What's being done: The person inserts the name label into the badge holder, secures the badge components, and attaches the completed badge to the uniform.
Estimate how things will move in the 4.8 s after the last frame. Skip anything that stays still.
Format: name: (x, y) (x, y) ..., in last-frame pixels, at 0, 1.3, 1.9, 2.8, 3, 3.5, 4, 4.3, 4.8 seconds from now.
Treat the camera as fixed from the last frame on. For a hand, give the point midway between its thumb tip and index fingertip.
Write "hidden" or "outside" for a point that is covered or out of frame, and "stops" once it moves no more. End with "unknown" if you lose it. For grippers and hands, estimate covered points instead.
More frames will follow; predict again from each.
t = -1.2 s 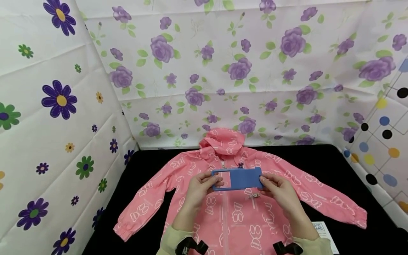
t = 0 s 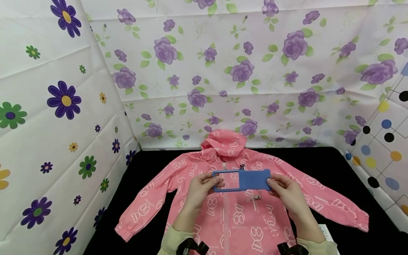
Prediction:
blue badge holder frame: (229, 181) (226, 180) (221, 187) (221, 188) (221, 188) (223, 188) stops
blue badge back cover: (255, 180) (260, 175) (251, 184) (247, 181) stops
left hand: (216, 174) (213, 174) (208, 180) (208, 182) (208, 182) (210, 182) stops
right hand: (265, 176) (270, 172) (258, 180) (254, 175) stops

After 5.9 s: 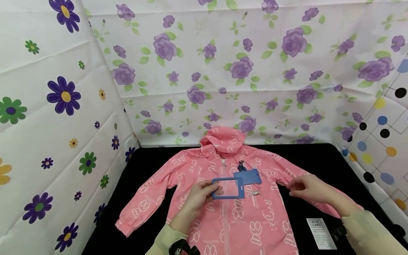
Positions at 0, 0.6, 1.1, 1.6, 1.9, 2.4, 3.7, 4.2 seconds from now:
white name label: (321, 234) (321, 234) (321, 234) (321, 234) (321, 234) (322, 233) (319, 225) (314, 215)
right hand: (283, 190) (304, 210) (308, 219) (307, 220) (307, 220) (308, 221) (308, 214) (305, 206)

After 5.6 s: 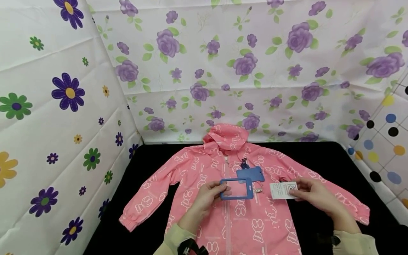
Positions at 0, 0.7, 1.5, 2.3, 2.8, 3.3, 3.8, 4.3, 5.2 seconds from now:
blue badge holder frame: (237, 189) (236, 188) (235, 189) (238, 191) (240, 192) (241, 194) stops
white name label: (284, 191) (262, 184) (260, 186) (254, 190) (248, 191) (245, 193) (242, 194) stops
left hand: (223, 183) (223, 182) (223, 183) (226, 184) (228, 186) stops
right hand: (284, 185) (263, 178) (259, 182) (255, 182) (248, 185) (248, 186) (245, 189) stops

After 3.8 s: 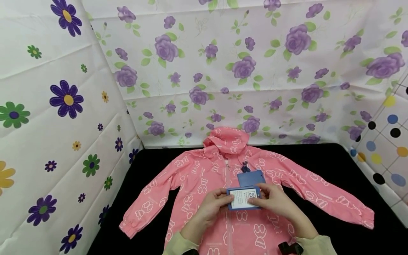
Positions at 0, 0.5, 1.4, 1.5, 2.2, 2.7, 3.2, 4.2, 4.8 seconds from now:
blue badge back cover: (251, 178) (251, 178) (251, 178) (251, 178) (251, 178) (251, 178) (251, 178) (253, 178) (265, 171)
right hand: (246, 192) (245, 193) (245, 195) (245, 195) (245, 196) (252, 183) (258, 170) (255, 173) (266, 169)

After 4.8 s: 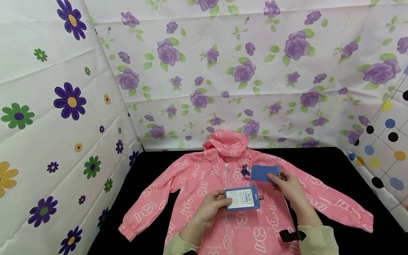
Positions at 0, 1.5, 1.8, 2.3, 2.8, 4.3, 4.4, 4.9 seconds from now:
blue badge back cover: (265, 174) (265, 192) (264, 193) (265, 192) (265, 192) (261, 192) stops
right hand: (266, 172) (267, 182) stops

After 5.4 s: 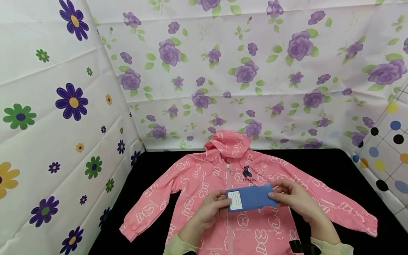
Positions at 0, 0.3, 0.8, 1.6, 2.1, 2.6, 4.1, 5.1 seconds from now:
blue badge back cover: (257, 198) (255, 198) (253, 199) (249, 200) (250, 201) (247, 201) (245, 201) (246, 192)
left hand: (230, 195) (230, 196) (230, 197) (230, 198) (230, 198) (230, 199) (228, 199) (227, 187)
right hand: (265, 187) (264, 189) (262, 190) (258, 193) (256, 194) (255, 195) (255, 196) (255, 187)

